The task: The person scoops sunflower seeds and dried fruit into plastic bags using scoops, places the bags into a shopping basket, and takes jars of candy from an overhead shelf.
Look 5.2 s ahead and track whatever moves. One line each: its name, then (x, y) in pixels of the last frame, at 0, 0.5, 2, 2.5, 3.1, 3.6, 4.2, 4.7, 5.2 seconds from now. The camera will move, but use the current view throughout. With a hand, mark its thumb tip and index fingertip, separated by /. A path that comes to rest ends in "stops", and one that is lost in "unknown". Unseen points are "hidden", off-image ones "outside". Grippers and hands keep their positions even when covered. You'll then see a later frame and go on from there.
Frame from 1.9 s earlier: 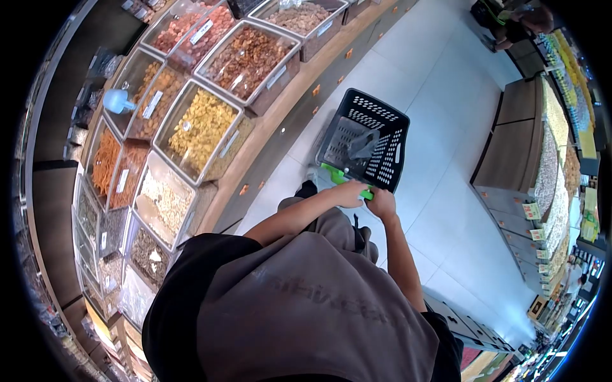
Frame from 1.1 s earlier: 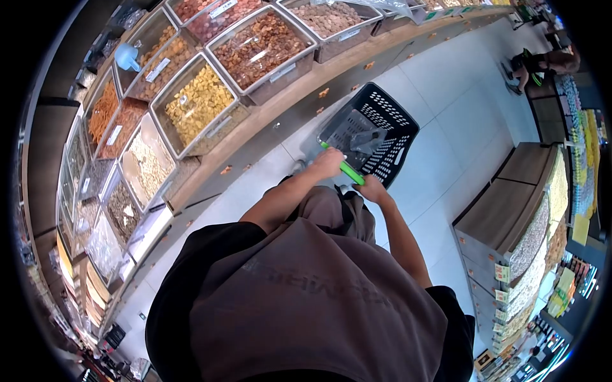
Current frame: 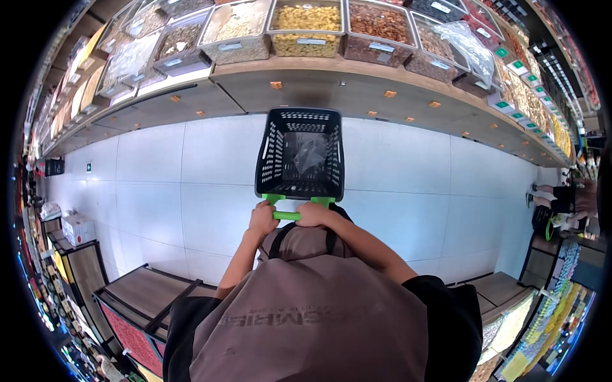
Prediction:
black shopping basket with green handle: (300, 158) (282, 161) (291, 132) (290, 135) (307, 128) stops
clear plastic bag for dried fruit: (469, 48) (469, 48) (469, 48) (469, 48) (474, 34) (460, 9) (402, 29) (413, 23) (412, 25)
clear bin lid with knob: (436, 40) (436, 40) (436, 40) (436, 40) (436, 40) (436, 40) (440, 39) (443, 37) (476, 29)
clear plastic bag of sunflower seeds: (308, 155) (288, 160) (300, 128) (299, 128) (313, 116) hidden hidden hidden hidden
left hand: (275, 216)/(275, 213) (314, 212)/(309, 207) (352, 128)/(343, 132) (350, 123)/(341, 126) (365, 103)/(363, 116) (406, 38)/(397, 40) (391, 46)/(389, 48) (398, 42)/(397, 44) (397, 42)/(397, 44)
right hand: (299, 223)/(302, 217) (321, 202)/(320, 194) (394, 113)/(393, 101) (420, 87)/(420, 83) (452, 58)/(453, 57) (463, 31)/(460, 32) (442, 35)/(443, 31) (442, 28)/(438, 33) (478, 27)/(475, 28)

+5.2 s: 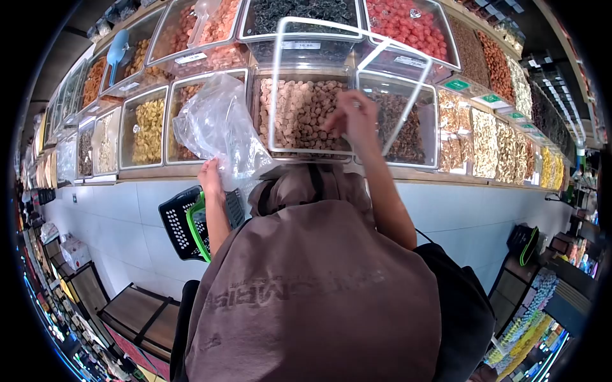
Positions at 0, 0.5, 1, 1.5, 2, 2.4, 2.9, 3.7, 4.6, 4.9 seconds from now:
clear plastic bag for dried fruit: (222, 131) (238, 135) (220, 137) (110, 141) (167, 126) (177, 125) (210, 120) stops
clear bin lid with knob: (346, 94) (399, 119) (397, 120) (393, 113) stops
translucent plastic scoop: (203, 16) (203, 16) (203, 16) (203, 16) (204, 22) (219, 18) (331, 140) (300, 113) (307, 106) (284, 116)
left hand: (214, 159)/(217, 159) (214, 150)/(219, 152) (191, 155)/(197, 152) (117, 138)/(113, 129) (174, 155)/(178, 138) (208, 126)/(201, 117) (248, 116)/(242, 110) (250, 118)/(241, 96) (234, 112)/(236, 94) (231, 102)/(236, 87)
right hand: (341, 95)/(333, 99) (405, 115)/(406, 123) (403, 112)/(399, 119) (354, 91)/(346, 93) (192, 27)/(206, 23) (191, 30)/(200, 20) (332, 157)/(343, 163) (294, 120)/(303, 127) (312, 120)/(313, 138) (299, 133)/(305, 151)

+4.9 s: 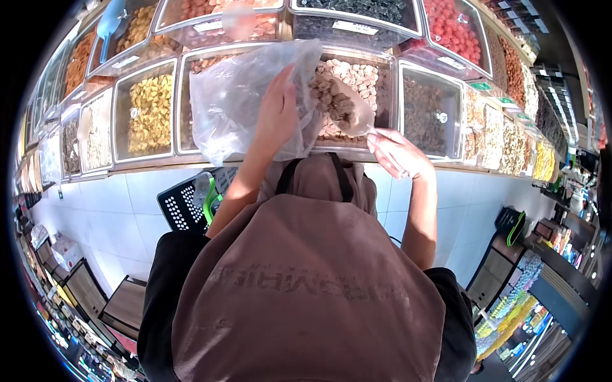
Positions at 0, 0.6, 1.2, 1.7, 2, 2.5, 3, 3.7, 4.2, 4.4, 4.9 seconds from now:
clear plastic bag for dried fruit: (251, 101) (204, 101) (205, 94) (216, 96) (231, 92) (232, 84) (235, 86) (214, 98) (207, 102) (209, 94) (235, 87)
translucent plastic scoop: (346, 107) (233, 103) (204, 95) (313, 105) (360, 113) (344, 106) (324, 97) (343, 93) (221, 102) (266, 83) (352, 116)
left hand: (290, 85)/(292, 66) (243, 82)/(254, 64) (213, 88)/(228, 68) (258, 104)/(257, 81) (287, 106)/(280, 81) (287, 88)/(278, 67) (289, 86)/(281, 66) (245, 71)/(257, 56) (249, 83)/(247, 61) (251, 92)/(247, 67) (289, 95)/(282, 70)
right hand: (373, 131)/(375, 150) (266, 114)/(276, 126) (224, 122)/(241, 120) (350, 128)/(350, 130) (374, 130)/(379, 136) (349, 116)/(353, 129) (327, 103)/(331, 115) (370, 108)/(382, 129) (236, 94)/(238, 88) (284, 97)/(297, 98) (364, 124)/(377, 136)

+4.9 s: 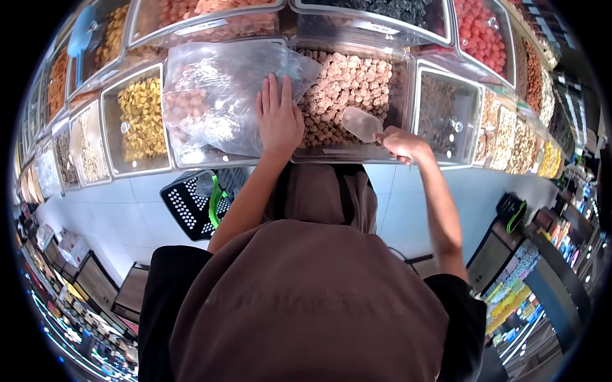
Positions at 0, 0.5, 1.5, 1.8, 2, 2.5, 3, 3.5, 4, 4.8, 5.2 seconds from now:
clear plastic bag for dried fruit: (231, 99) (233, 93) (223, 103) (217, 118) (215, 123) (201, 130) (231, 103) (234, 99) (224, 106) (198, 142) (212, 115)
translucent plastic scoop: (363, 125) (346, 116) (334, 100) (353, 99) (336, 102) (253, 92) (351, 117) (334, 104) (340, 99) (329, 90) (323, 85)
left hand: (294, 105)/(285, 77) (293, 101)/(286, 74) (282, 97)/(278, 80) (248, 88)/(259, 71) (250, 92)/(256, 71) (261, 128)/(255, 99) (293, 109)/(291, 82) (293, 105)/(290, 78) (281, 101)/(279, 81) (254, 119)/(254, 93) (284, 110)/(276, 82)
right hand: (376, 134)/(389, 148) (349, 122)/(356, 138) (347, 121)/(361, 139) (381, 130)/(398, 152) (375, 142)/(400, 167) (279, 134)/(293, 129) (361, 129)/(367, 144) (338, 111)/(346, 122) (350, 119)/(363, 137) (234, 122)/(241, 113) (341, 129)/(343, 133)

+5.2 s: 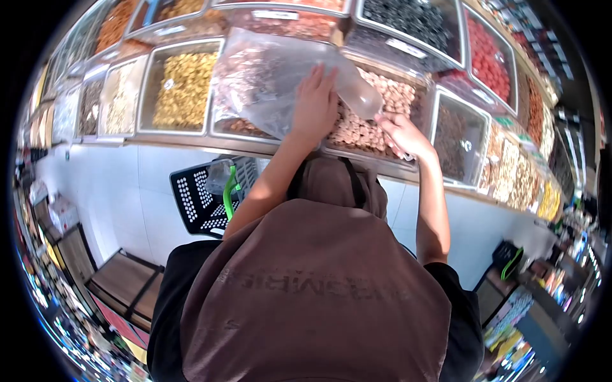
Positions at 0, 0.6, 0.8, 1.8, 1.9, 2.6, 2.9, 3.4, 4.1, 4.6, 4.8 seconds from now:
clear plastic bag for dried fruit: (273, 81) (277, 80) (277, 80) (237, 170) (252, 210) (309, 238) (319, 239) (291, 253) (229, 280) (192, 282) (190, 258)
translucent plastic scoop: (359, 94) (377, 113) (376, 107) (377, 111) (377, 111) (377, 111) (377, 111) (377, 111) hidden hidden hidden
left hand: (334, 92)/(332, 69) (314, 123)/(310, 95) (293, 130)/(289, 115) (201, 226)/(199, 203) (252, 265)/(251, 251) (306, 269)/(302, 274) (311, 268)/(308, 266) (282, 283)/(279, 280) (227, 301)/(217, 297) (190, 286)/(187, 279) (187, 269)/(184, 260)
right hand: (377, 119)/(375, 126) (369, 130)/(378, 137) (361, 120)/(380, 98) (280, 155)/(256, 95) (277, 209)/(250, 185) (317, 240)/(313, 237) (335, 242)/(333, 238) (304, 247)/(301, 245) (230, 285)/(227, 284) (190, 279)/(187, 278) (193, 264)/(191, 260)

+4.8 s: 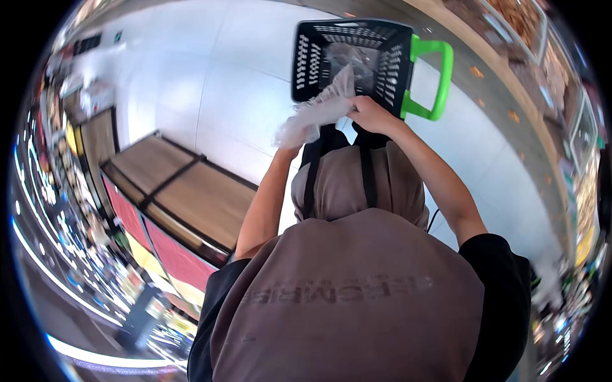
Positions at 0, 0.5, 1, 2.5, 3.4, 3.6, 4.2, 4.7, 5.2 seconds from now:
clear plastic bag for dried fruit: (320, 113) (345, 91) (332, 80) stops
left hand: (315, 124)/(313, 111) (335, 99)/(337, 96) (322, 86)/(322, 85) (365, 106)/(361, 110) (343, 163)/(342, 157) (327, 155)/(326, 150) (304, 76)/(313, 75) (329, 55)/(323, 44) (324, 45)/(323, 44)
right hand: (344, 115)/(340, 108) (354, 103)/(356, 100) (343, 89)/(345, 90) (362, 119)/(363, 115) (346, 166)/(349, 158) (329, 152)/(339, 147) (304, 73)/(306, 83) (351, 63)/(360, 61) (353, 47)/(354, 52)

